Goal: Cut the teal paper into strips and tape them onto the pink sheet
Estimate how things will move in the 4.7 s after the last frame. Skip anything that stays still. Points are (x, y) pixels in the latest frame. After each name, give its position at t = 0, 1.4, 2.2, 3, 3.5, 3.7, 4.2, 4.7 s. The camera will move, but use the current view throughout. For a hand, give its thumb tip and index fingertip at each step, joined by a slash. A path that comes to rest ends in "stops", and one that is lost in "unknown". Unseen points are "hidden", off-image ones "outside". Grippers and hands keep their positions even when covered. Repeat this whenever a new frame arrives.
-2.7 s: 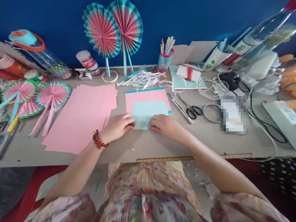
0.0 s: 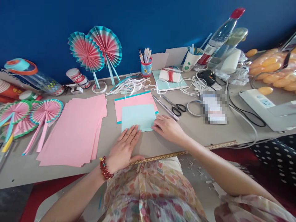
light teal paper sheet: (138, 118) (138, 118) (138, 118) (138, 120) (137, 121) (129, 119) (137, 114) (136, 123)
left hand: (144, 155)/(142, 131) (144, 155)/(142, 131) (145, 157)/(142, 131) (128, 152)/(125, 133) (117, 145)/(119, 142) (125, 141)/(121, 130) (122, 134)/(131, 128) (131, 137)/(135, 135)
right hand: (153, 126)/(157, 129) (154, 133)/(143, 133) (154, 141)/(150, 126) (148, 135)/(145, 129) (145, 134)/(142, 134) (136, 129)/(141, 128) (139, 132)/(138, 131) (145, 134)/(143, 134)

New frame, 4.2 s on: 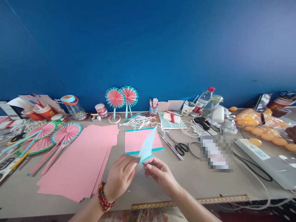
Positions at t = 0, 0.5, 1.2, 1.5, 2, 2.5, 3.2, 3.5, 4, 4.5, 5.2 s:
light teal paper sheet: (147, 147) (144, 157) (146, 155) stops
left hand: (133, 165)/(141, 160) (139, 171)/(142, 169) (136, 168)/(135, 171) (133, 165)/(133, 168) (134, 166)/(133, 170) (134, 169)/(132, 172) (133, 168)/(130, 171) (133, 166)/(131, 169) (132, 167)/(131, 169) (133, 167)/(131, 169) (135, 169)/(137, 172)
right hand: (149, 165)/(146, 164) (152, 170)/(149, 169) (146, 169)/(147, 172) (142, 165)/(145, 166) (143, 167)/(145, 169) (143, 168)/(145, 169) (144, 168)/(147, 169) (144, 167)/(146, 167) stops

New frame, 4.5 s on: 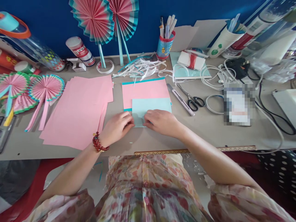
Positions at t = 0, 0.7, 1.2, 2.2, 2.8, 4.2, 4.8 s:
left hand: (133, 123)/(132, 125) (136, 126)/(139, 127) (138, 129)/(139, 130) (137, 130)/(139, 130) (145, 138)/(149, 125) stops
right hand: (145, 123)/(149, 122) (146, 123)/(148, 123) (157, 122)/(161, 125) (157, 123)/(162, 126) (157, 124)/(161, 125) (168, 123)/(172, 124) (170, 133)/(166, 120)

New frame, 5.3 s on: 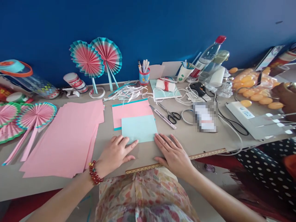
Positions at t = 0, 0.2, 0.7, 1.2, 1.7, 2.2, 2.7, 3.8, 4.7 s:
light teal paper sheet: (139, 129) (139, 130) (139, 130) (137, 131) (136, 128) (129, 130) (132, 129) stops
left hand: (133, 156)/(137, 141) (127, 159)/(128, 142) (122, 158)/(123, 144) (118, 152)/(118, 150) (115, 140)/(124, 133) (127, 143)/(130, 142) (126, 143)/(126, 145) (120, 138)/(120, 141) (119, 139)/(119, 141)
right hand: (156, 156)/(154, 138) (156, 156)/(155, 138) (161, 145)/(161, 134) (141, 144)/(137, 144) (134, 145)/(132, 135) (141, 140)/(142, 142) (137, 140)/(139, 142) (130, 137)/(135, 134) (131, 137)/(136, 135)

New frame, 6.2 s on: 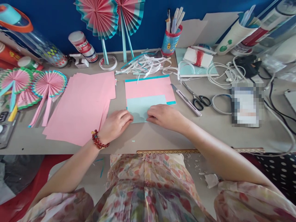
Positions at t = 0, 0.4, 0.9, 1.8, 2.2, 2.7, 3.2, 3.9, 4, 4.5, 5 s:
left hand: (132, 120)/(131, 122) (132, 123)/(141, 122) (135, 127)/(143, 125) (135, 126)/(143, 124) (135, 125)/(143, 123) (135, 126)/(143, 123) (145, 136)/(149, 122) (145, 136)/(149, 122) (145, 137)/(149, 122) (149, 138)/(153, 120) (131, 138)/(131, 122)
right hand: (148, 119)/(152, 119) (148, 120)/(152, 118) (162, 116)/(165, 116) (163, 117)/(168, 118) (162, 117)/(167, 118) (162, 117)/(166, 118) (168, 119)/(166, 115) (172, 135)/(169, 119) (177, 133)/(175, 118) (161, 134)/(158, 119) (161, 133)/(159, 119)

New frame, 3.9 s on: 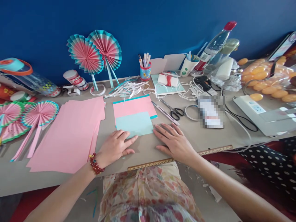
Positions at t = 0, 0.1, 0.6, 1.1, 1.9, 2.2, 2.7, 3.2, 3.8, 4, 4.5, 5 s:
light teal paper sheet: (134, 125) (135, 124) (133, 124) (134, 125) (128, 120) (135, 121) (139, 125) stops
left hand: (134, 151)/(137, 136) (134, 151)/(137, 137) (138, 152)/(141, 134) (122, 155)/(121, 139) (130, 142)/(130, 130) (120, 127)/(128, 120) (133, 135)/(132, 138) (127, 136)/(127, 138) (125, 133)/(124, 135) stops
right hand: (157, 146)/(153, 131) (161, 143)/(157, 130) (148, 147)/(144, 133) (148, 145)/(144, 132) (132, 134)/(133, 131) (140, 133)/(141, 125) (146, 135)/(148, 138) (142, 134)/(144, 136) (137, 133)/(141, 132) stops

